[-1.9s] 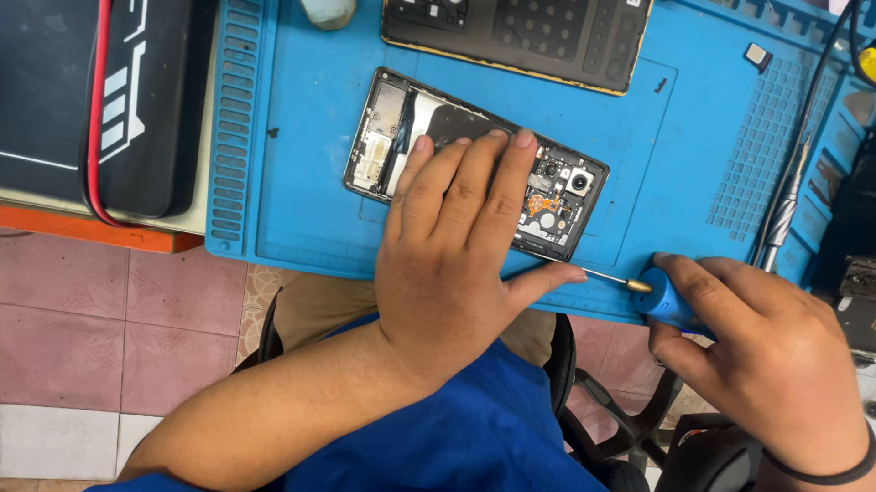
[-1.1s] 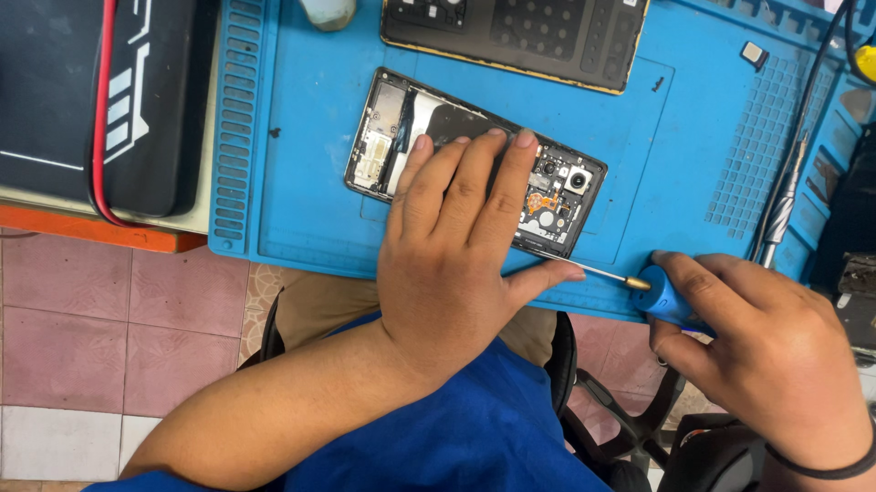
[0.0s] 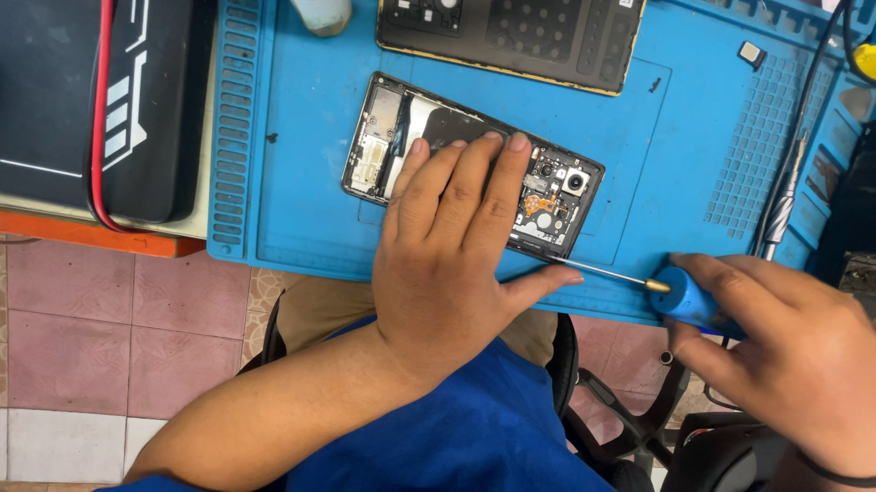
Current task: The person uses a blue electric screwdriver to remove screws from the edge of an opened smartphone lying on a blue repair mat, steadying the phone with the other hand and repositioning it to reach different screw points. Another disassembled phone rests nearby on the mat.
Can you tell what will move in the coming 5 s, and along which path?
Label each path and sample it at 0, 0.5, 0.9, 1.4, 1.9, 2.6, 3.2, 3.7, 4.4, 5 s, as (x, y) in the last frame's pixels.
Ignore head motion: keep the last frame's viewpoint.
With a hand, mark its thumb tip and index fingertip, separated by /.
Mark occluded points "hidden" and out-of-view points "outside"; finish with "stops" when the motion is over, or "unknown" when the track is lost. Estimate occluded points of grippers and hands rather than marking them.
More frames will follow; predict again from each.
blue electric screwdriver: (687, 298) (794, 271) (774, 321) (758, 352) (724, 343) (704, 340) (711, 331) (868, 248) (825, 187) (861, 139)
opened smartphone with exposed internals: (474, 168) (474, 168) (542, 204) (528, 210) (505, 195) (487, 186) (487, 186) (588, 130) (621, 19) (639, 6)
left hand: (580, 279)/(521, 142) (616, 268)/(659, 175) (582, 313)/(677, 207) (586, 356)/(628, 270) (618, 342)/(582, 267) (607, 332)/(567, 260) (581, 323)/(544, 247) (705, 260)/(775, 50) (750, 141)/outside (800, 172)/(840, 17)
right hand: (683, 317)/(684, 258) (784, 295)/(789, 231) (761, 347)/(767, 283) (748, 381)/(738, 309) (721, 368)/(721, 309) (698, 366)/(699, 302) (690, 352)/(702, 291) (820, 287)/(862, 205) (814, 229)/(827, 149) (842, 173)/outside

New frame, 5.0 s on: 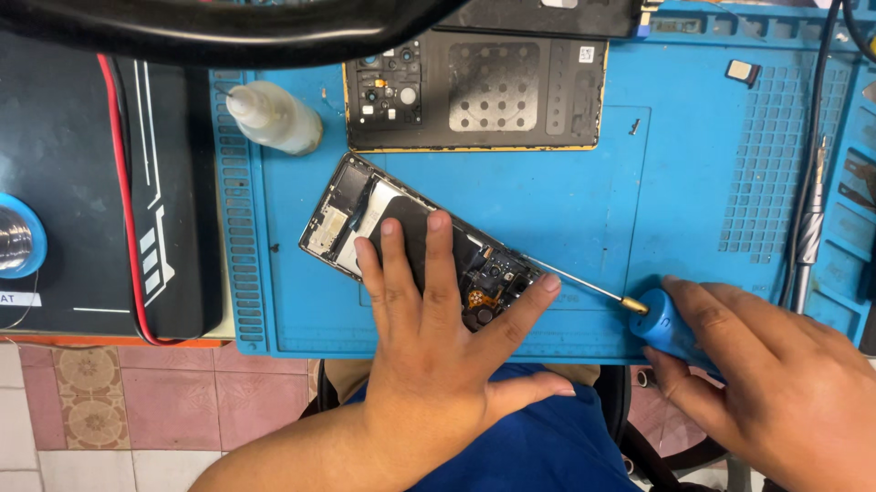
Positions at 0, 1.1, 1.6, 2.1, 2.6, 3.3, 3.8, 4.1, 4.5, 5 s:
blue electric screwdriver: (662, 324) (641, 349) (613, 375) (595, 380) (580, 378) (569, 383) (681, 486) outside outside outside
opened smartphone with exposed internals: (424, 253) (419, 257) (409, 265) (406, 269) (402, 268) (398, 271) (409, 284) stops
left hand: (569, 395)/(555, 282) (576, 408)/(556, 270) (554, 430)/(536, 297) (545, 434)/(523, 309) (530, 441)/(510, 324) (516, 443)/(492, 333) outside/(427, 491) outside outside (61, 475)/(18, 491)
right hand: (655, 352)/(675, 282) (641, 382)/(665, 313) (606, 411)/(638, 339) (588, 416)/(619, 347) (577, 420)/(606, 351) (558, 419)/(590, 346) outside/(673, 439) outside outside outside

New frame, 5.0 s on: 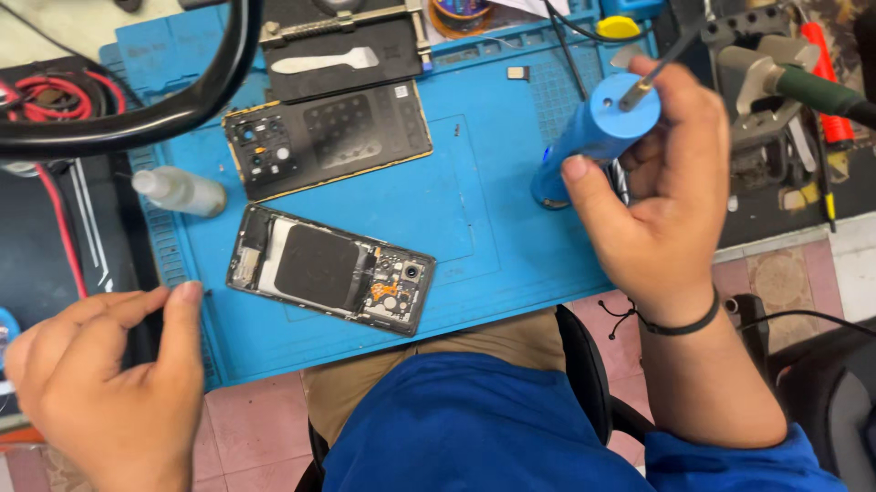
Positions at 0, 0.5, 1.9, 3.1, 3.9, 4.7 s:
blue electric screwdriver: (605, 128) (550, 260) (578, 276) (476, 282) stops
opened smartphone with exposed internals: (331, 269) (331, 269) (323, 267) (338, 253) (336, 253) (335, 259)
left hand: (183, 309)/(160, 313) (339, 342)/(288, 287) (305, 313)/(239, 185) (394, 339)/(325, 227) (396, 330)/(326, 221) (394, 325)/(327, 221)
right hand: (586, 169)/(664, 74) (527, 293)/(519, 229) (578, 304)/(545, 221) (473, 318)/(478, 248) (467, 318)/(469, 241) (468, 320)/(481, 248)

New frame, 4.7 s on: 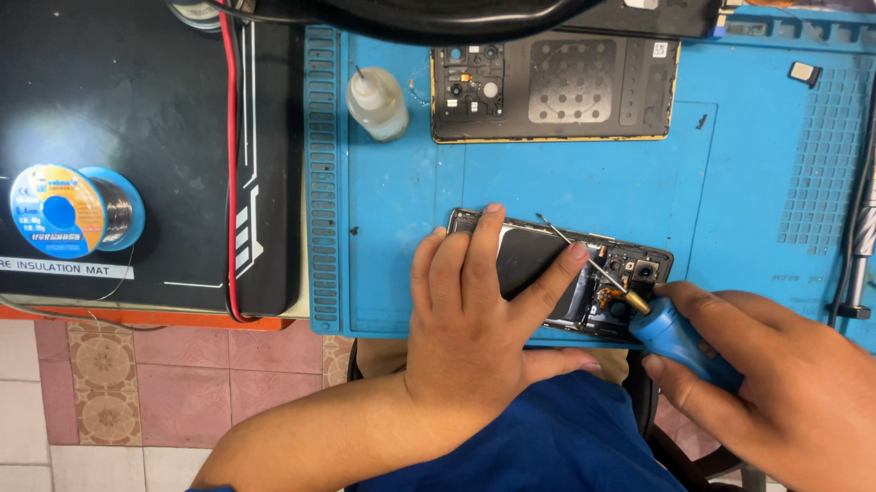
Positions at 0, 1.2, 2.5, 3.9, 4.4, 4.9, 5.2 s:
blue electric screwdriver: (667, 332) (687, 337) (670, 337) (804, 374) outside outside outside
opened smartphone with exposed internals: (556, 277) (555, 280) (555, 282) (566, 269) (593, 267) stops
left hand: (596, 364)/(586, 244) (602, 357)/(599, 248) (594, 360)/(597, 253) (630, 357)/(612, 252) outside outside outside
right hand: (648, 369)/(675, 292) (671, 379)/(686, 295) (652, 373)/(674, 293) (813, 404)/(787, 328) outside/(604, 476) outside/(576, 490) outside/(582, 490)

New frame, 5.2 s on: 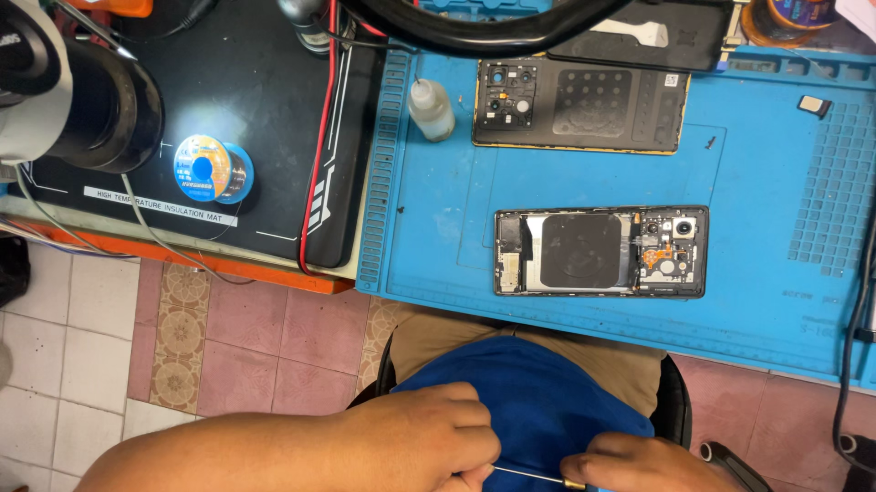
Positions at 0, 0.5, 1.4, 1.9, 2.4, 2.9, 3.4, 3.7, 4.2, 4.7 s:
blue electric screwdriver: (594, 489) (615, 479) (649, 471) (679, 461) (749, 430) (761, 431) (763, 432) (775, 436) (799, 419) (778, 368)
opened smartphone with exposed internals: (601, 251) (601, 251) (601, 251) (601, 251) (576, 256) stops
left hand: (475, 484)/(467, 475) (487, 473)/(485, 433) (361, 309)/(348, 300) (392, 216)/(405, 201) (509, 302)/(516, 211) (540, 292)/(503, 219) (405, 211)/(364, 233) (414, 222)/(395, 222) (568, 329)/(608, 229) (605, 316)/(591, 214)
right hand: (594, 491)/(573, 476) (581, 489)/(571, 463) (629, 475)/(613, 449) (685, 449)/(660, 423) (743, 463)/(733, 377) (753, 460)/(741, 376) (757, 459)/(743, 378) (767, 464)/(773, 390) (787, 445)/(793, 361) (781, 403)/(774, 331)

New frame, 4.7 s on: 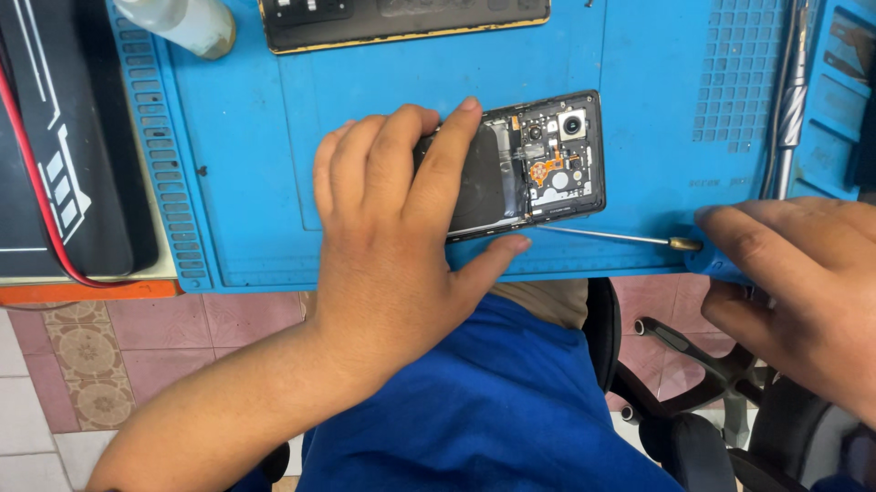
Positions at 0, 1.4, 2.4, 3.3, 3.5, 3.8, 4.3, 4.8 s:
blue electric screwdriver: (712, 254) (756, 241) (745, 233) (668, 222) (605, 221) (567, 234) (688, 273) (801, 326)
opened smartphone with exposed internals: (472, 172) (441, 171) (437, 172) (436, 175) (436, 175) (436, 175) (436, 175) (454, 203)
left hand: (517, 243)/(469, 108) (462, 251)/(406, 120) (458, 249)/(395, 125) (412, 273)/(328, 118) (330, 275)/(215, 112) (320, 275)/(219, 112) (375, 270)/(333, 97) (447, 245)/(412, 193)
right hand: (717, 290)/(706, 215) (736, 245)/(743, 216) (726, 233)/(725, 199) (684, 214)/(671, 198) (633, 226)/(622, 207) (586, 235)/(571, 211) (647, 254)/(678, 239) (721, 303)/(786, 295)

